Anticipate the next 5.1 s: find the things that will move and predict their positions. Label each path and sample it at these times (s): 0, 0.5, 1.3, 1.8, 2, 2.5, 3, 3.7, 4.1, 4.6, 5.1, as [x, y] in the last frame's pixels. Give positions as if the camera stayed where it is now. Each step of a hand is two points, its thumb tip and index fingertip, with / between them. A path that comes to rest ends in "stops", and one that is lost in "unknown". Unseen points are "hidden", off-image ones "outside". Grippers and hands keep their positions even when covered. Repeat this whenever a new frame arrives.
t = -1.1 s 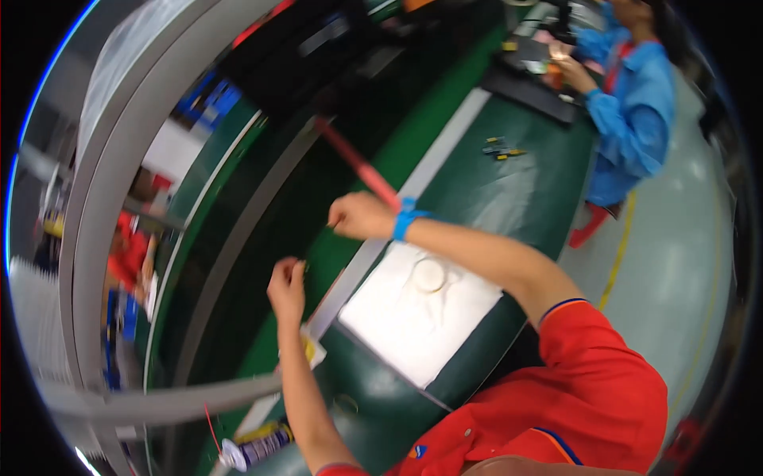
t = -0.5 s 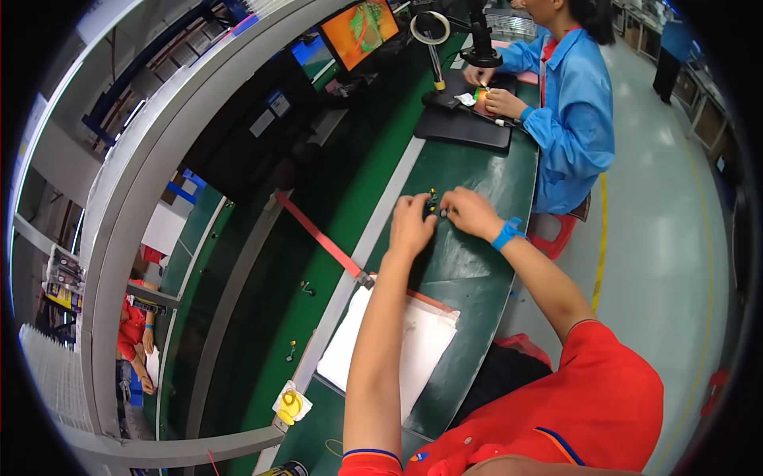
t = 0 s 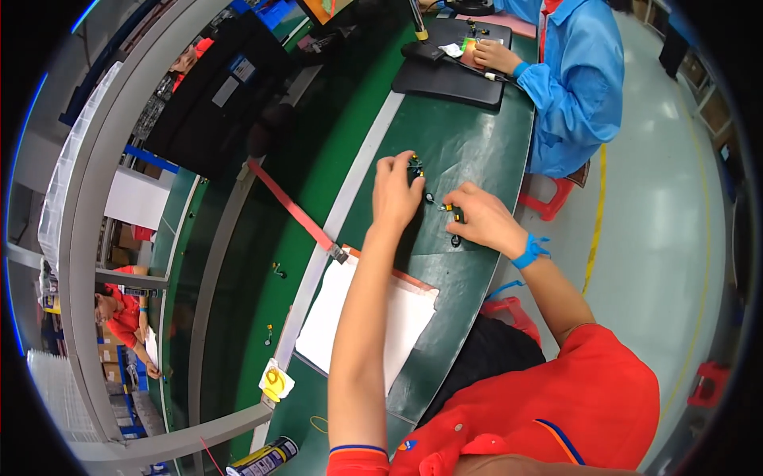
small black round part with flex cable: [415, 167] [389, 243] [371, 336] [346, 345] [358, 340] [348, 317] [364, 303] [365, 308] [373, 318] [392, 368] [279, 304]
small black round part with flex cable: [457, 228] [457, 253] [427, 285] [415, 279] [411, 291] [390, 275] [392, 274] [386, 280] [392, 283] [434, 302] [304, 259]
small black round part with flex cable: [416, 168] [397, 239] [407, 237] stops
left hand: [417, 175]/[409, 156] [378, 230]/[381, 228] [370, 337]/[376, 320] [336, 352]/[341, 350] [352, 351]/[354, 341] [358, 323]/[352, 315] [358, 305]/[354, 300] [364, 307]/[360, 300] [371, 319]/[366, 312] [389, 372]/[385, 366] [279, 308]/[273, 299]
right hand: [453, 224]/[449, 201] [474, 245]/[469, 231] [412, 297]/[399, 290] [396, 305]/[388, 300] [395, 302]/[388, 297] [378, 283]/[369, 278] [379, 289]/[370, 283] [373, 292]/[350, 281] [378, 293]/[360, 286] [423, 308]/[411, 306] [304, 269]/[296, 261]

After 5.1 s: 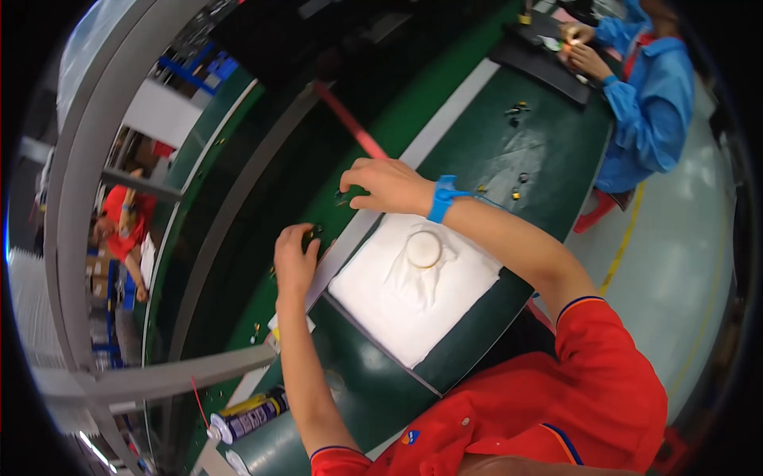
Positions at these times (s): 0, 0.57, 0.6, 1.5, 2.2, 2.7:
small black round part with flex cable: [312, 234] [297, 240] stops
small black round part with flex cable: [345, 195] [319, 211] stops
small black round part with flex cable: [480, 192] [475, 188] [476, 189] [402, 247] [412, 236] hidden
small black round part with flex cable: [520, 184] [510, 184] [511, 184] [427, 220] [417, 223] [416, 226]
left hand: [310, 239]/[306, 227] [474, 197]/[462, 187] [474, 197]/[463, 188] [398, 247]/[402, 237] [411, 241]/[406, 237] [416, 244]/[410, 241]
right hand: [358, 198]/[351, 188] [508, 191]/[512, 175] [507, 192]/[510, 176] [437, 237]/[430, 228] [432, 233]/[425, 227] [432, 232]/[424, 228]

